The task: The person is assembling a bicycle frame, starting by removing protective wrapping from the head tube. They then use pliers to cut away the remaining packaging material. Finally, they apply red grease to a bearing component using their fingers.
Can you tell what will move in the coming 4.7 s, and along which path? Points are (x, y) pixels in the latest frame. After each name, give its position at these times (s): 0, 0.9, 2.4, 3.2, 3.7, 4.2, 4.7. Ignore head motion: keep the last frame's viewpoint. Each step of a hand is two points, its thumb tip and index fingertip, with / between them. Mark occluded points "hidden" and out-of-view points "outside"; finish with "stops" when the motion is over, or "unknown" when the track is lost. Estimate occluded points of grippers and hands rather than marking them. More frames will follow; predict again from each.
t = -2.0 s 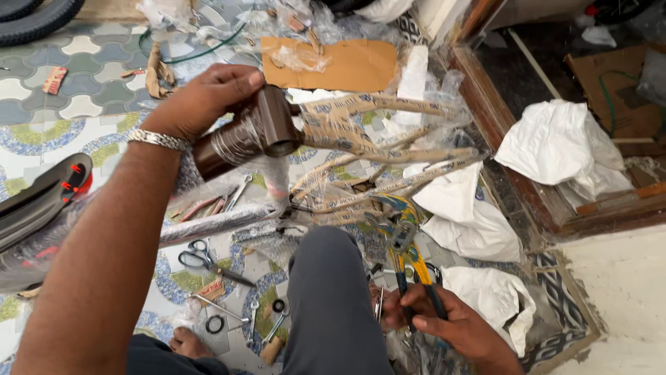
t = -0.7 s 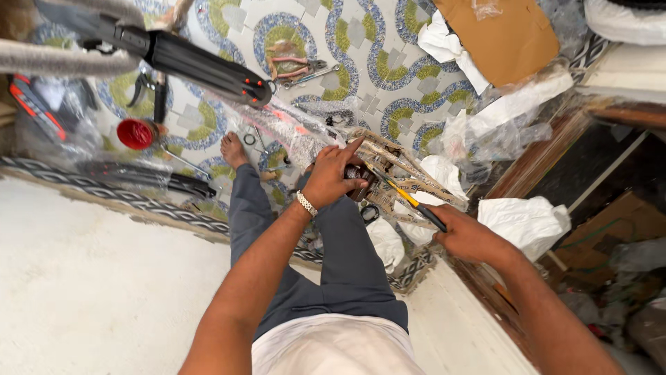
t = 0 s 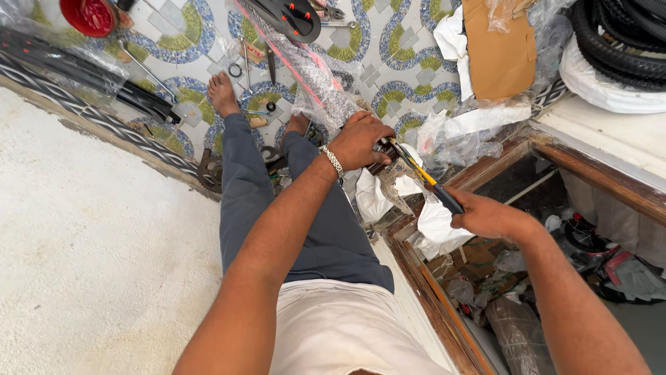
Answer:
wrapped bicycle frame: (341, 109) (338, 114) (339, 119) (359, 120) (367, 119) (372, 120) (375, 119)
yellow and black pliers: (425, 177) (426, 182) (424, 186) (402, 196) stops
left hand: (388, 164)/(393, 138) (386, 170)/(395, 141) (381, 177)/(392, 133) (368, 184)/(384, 150) (368, 186)/(384, 154) (368, 186)/(385, 150) (368, 184)/(384, 145)
right hand: (453, 223)/(442, 189) (455, 225)/(435, 211) (452, 224)/(445, 227) (424, 221)/(415, 203) (431, 222)/(426, 209) (434, 227)/(427, 219) (434, 235)/(429, 229)

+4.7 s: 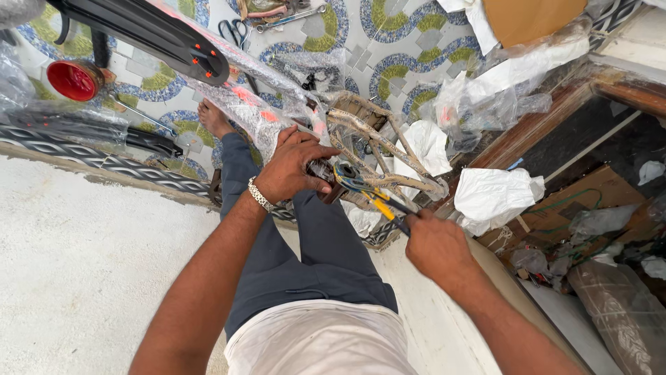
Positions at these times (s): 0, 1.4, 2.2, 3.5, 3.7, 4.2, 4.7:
yellow and black pliers: (379, 198) (380, 187) (370, 199) (377, 188) (378, 184) (369, 193) (369, 198)
right hand: (417, 234)/(414, 228) (407, 210)/(401, 198) (400, 239)/(413, 235) (406, 209)/(401, 195) (410, 207)/(401, 193) (405, 234)/(406, 220) (402, 238)/(402, 225)

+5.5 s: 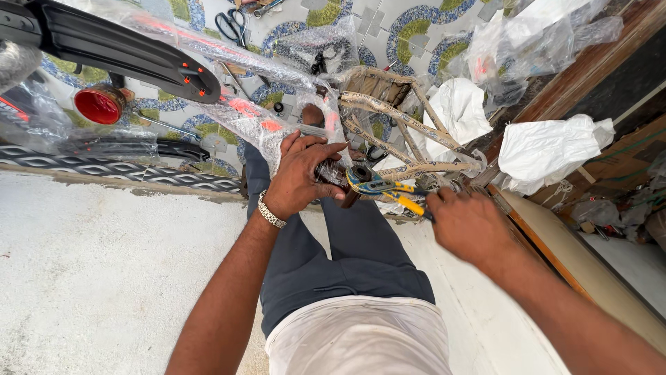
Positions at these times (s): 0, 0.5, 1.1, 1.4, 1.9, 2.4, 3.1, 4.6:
yellow and black pliers: (395, 194) (386, 197) (386, 198) (389, 179) (384, 190) (389, 190) (394, 192) (457, 178)
left hand: (344, 203)/(343, 144) (342, 203)/(342, 141) (343, 201)/(343, 141) (343, 200)/(343, 141) (340, 198)/(340, 140) (342, 199)/(342, 142) (343, 199)/(344, 143) (358, 173)/(360, 160)
right hand: (443, 218)/(439, 206) (431, 229)/(432, 223) (429, 235)/(432, 228) (429, 196)/(422, 178) (430, 224)/(428, 203) (436, 229)/(434, 200) (431, 223)/(435, 213) (448, 212)/(446, 191)

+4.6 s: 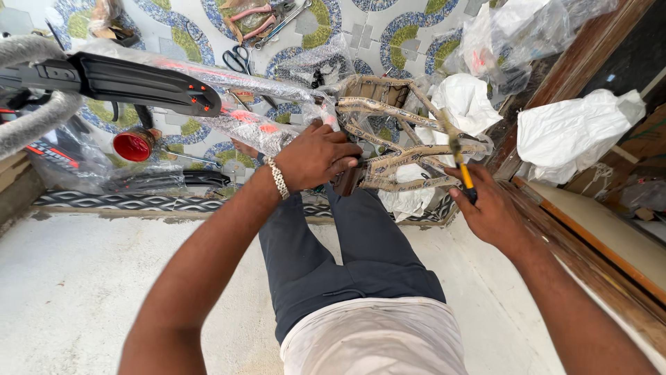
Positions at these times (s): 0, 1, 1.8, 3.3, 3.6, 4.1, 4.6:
wrapped bicycle frame: (330, 117) (359, 127) (361, 128) (360, 136) stops
yellow and black pliers: (458, 156) (444, 176) (454, 191) stops
left hand: (355, 163)/(358, 151) (368, 158)/(336, 162) (363, 195)/(358, 176) (357, 182)/(369, 167) (351, 189)/(368, 171) (347, 193)/(367, 172) (350, 195)/(362, 172)
right hand: (453, 191)/(450, 171) (425, 195)/(432, 182) (431, 202)/(431, 189) (429, 199)/(430, 186) stops

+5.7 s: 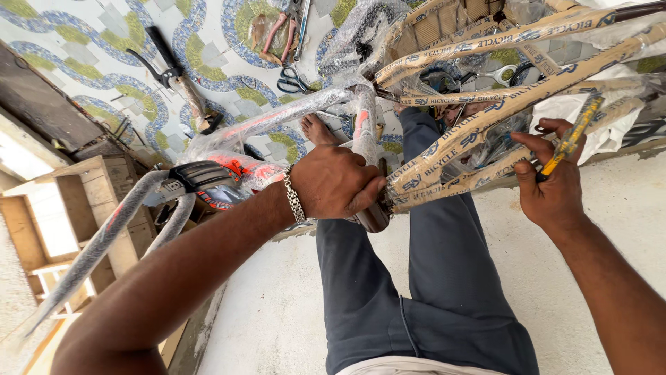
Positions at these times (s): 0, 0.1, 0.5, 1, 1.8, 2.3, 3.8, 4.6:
yellow and black pliers: (570, 136) (565, 137) (542, 144) (558, 156) (561, 145) (564, 147) (577, 151) (581, 153)
left hand: (378, 185)/(363, 184) (377, 180)/(357, 185) (371, 167)/(342, 180) (363, 192)/(342, 183) (366, 182)/(349, 182) (371, 191)/(362, 176) (361, 192)/(379, 178) (362, 209)/(371, 172)

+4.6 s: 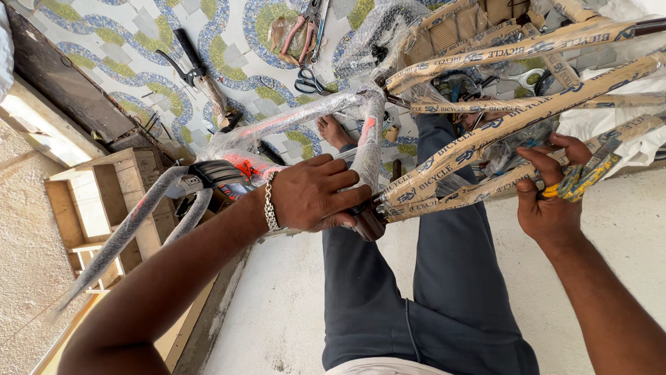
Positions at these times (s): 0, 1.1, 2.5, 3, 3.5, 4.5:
yellow and black pliers: (579, 180) (586, 175) (591, 177) (595, 174) (597, 170) (604, 168)
left hand: (354, 227)/(365, 190) (376, 205)/(348, 191) (369, 215)/(378, 187) (374, 221)/(370, 187) (385, 215)/(370, 185) (398, 190)/(360, 193)
right hand: (519, 176)/(521, 154) (522, 176)/(525, 150) (529, 175)/(532, 145) (531, 174)/(533, 145) (532, 169)/(533, 142) (535, 169)/(537, 138)

